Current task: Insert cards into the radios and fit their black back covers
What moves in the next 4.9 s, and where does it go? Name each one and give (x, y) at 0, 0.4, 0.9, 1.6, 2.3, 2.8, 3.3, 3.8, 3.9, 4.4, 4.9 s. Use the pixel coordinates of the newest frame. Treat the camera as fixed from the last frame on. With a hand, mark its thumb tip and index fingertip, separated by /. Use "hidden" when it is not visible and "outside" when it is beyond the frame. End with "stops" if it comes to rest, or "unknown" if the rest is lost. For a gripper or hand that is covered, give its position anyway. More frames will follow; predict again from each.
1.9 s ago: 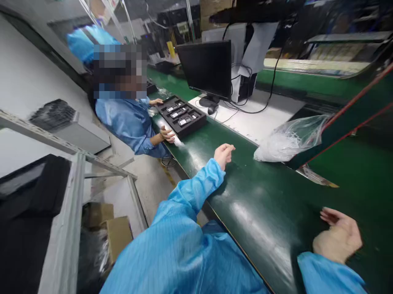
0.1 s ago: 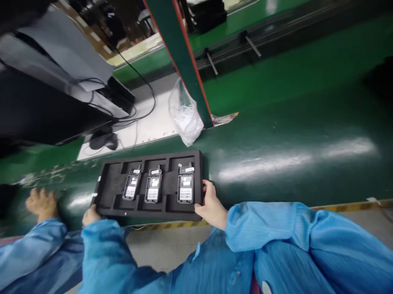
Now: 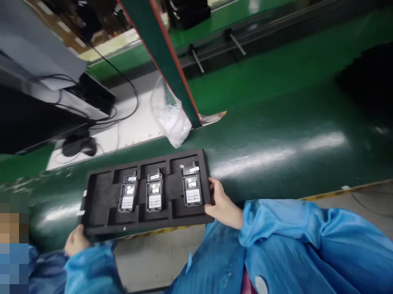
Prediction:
black foam tray: (146, 194) (209, 179) (226, 164) stops
black handheld radio: (192, 186) (277, 156) (288, 150) stops
black handheld radio: (154, 192) (231, 171) (240, 155) stops
black handheld radio: (128, 194) (205, 176) (211, 166) stops
bunch of translucent gaskets: hidden hidden hidden (263, 194) (250, 157) (261, 162) (262, 164) (261, 162) (262, 162) (263, 161) (266, 156)
translucent rectangular gasket: hidden hidden hidden (258, 187) (304, 159) (286, 150) stops
right hand: (207, 205)/(207, 180) (296, 174)/(288, 152) (321, 148)/(321, 127) (260, 184)/(255, 182) (315, 162)/(318, 161) (293, 144)/(294, 146) (293, 143)/(294, 145) (301, 145)/(298, 139) (307, 149)/(300, 145) (304, 157)/(293, 146) (305, 160)/(294, 148)

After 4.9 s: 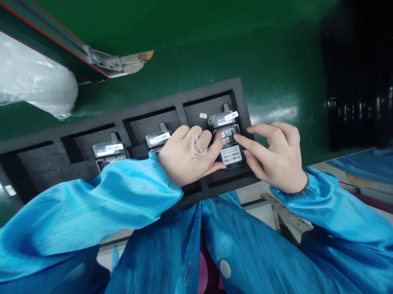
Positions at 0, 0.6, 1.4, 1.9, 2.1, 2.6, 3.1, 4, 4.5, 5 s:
bunch of translucent gaskets: (198, 146) (169, 169) (68, 245) (71, 240) (85, 222) (107, 194) (120, 178) (136, 180) (135, 181) (133, 176)
translucent rectangular gasket: hidden hidden hidden (93, 224) (129, 204) (134, 197) (164, 159) stops
left hand: (225, 163)/(219, 133) (177, 169)/(206, 138) unknown
right hand: (246, 152)/(236, 136) (244, 158)/(237, 147) (102, 226)/(117, 212) (97, 221)/(112, 195) (128, 211)/(133, 201) (144, 196)/(148, 197) (171, 155)/(175, 155) (169, 152)/(174, 150) (191, 169)/(177, 163) (191, 164)/(173, 151)

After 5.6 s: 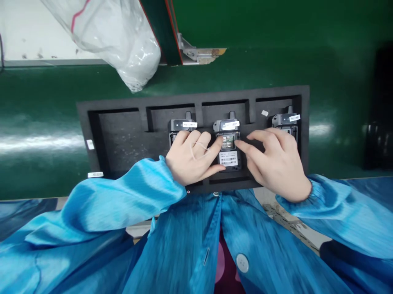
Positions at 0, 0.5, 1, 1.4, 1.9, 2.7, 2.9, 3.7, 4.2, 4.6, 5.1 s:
bunch of translucent gaskets: (198, 149) (197, 155) (192, 179) (184, 217) (174, 203) (155, 146) (145, 143) (161, 148) (160, 149) (156, 144) (155, 138)
translucent rectangular gasket: hidden hidden hidden hidden (194, 200) (184, 168) (181, 145) (184, 143) stops
left hand: (225, 169)/(221, 138) (224, 173)/(223, 146) (208, 229)/(207, 226) outside (168, 263)/(174, 272) (163, 163)/(168, 158) (157, 163)/(165, 157) (167, 165)/(180, 149) (169, 166)/(180, 149) (170, 165)/(176, 148) (173, 160)/(175, 138)
right hand: (249, 155)/(238, 142) (249, 160)/(237, 143) (253, 158)/(238, 141) (216, 204)/(196, 189) (204, 197)/(207, 197) (188, 161)/(190, 162) (187, 143)/(191, 146) (190, 139)/(196, 138) (198, 153)/(193, 146) (202, 158)/(191, 145) (203, 152)/(189, 138)

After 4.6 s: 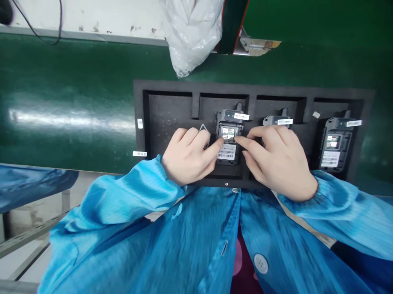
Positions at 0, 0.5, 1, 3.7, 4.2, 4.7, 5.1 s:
bunch of translucent gaskets: (204, 131) (204, 125) (205, 125) hidden hidden (317, 158) (306, 154)
left hand: (215, 154)/(222, 137) (218, 149)/(223, 128) (218, 149)/(224, 127) unknown
right hand: (247, 151)/(237, 136) (250, 144)/(238, 129) (251, 143)/(239, 129) unknown

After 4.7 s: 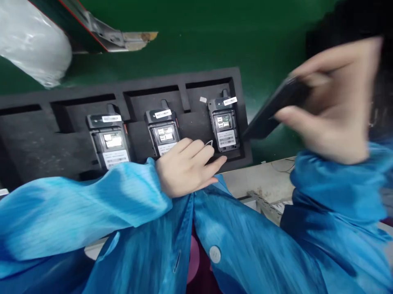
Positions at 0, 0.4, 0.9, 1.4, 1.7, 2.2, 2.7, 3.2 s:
bunch of translucent gaskets: (209, 144) (207, 142) (206, 142) (208, 143) (204, 132) hidden hidden hidden
black back cover: hidden (230, 129) (225, 128) (227, 130) (227, 127) (225, 132) (224, 134) (216, 131)
left hand: (217, 176)/(224, 157) (216, 176)/(223, 152) (216, 174)/(221, 151) (214, 174)/(222, 152) (216, 169)/(224, 140) (213, 149)/(216, 123) (221, 154)/(213, 126) (222, 146)/(205, 136)

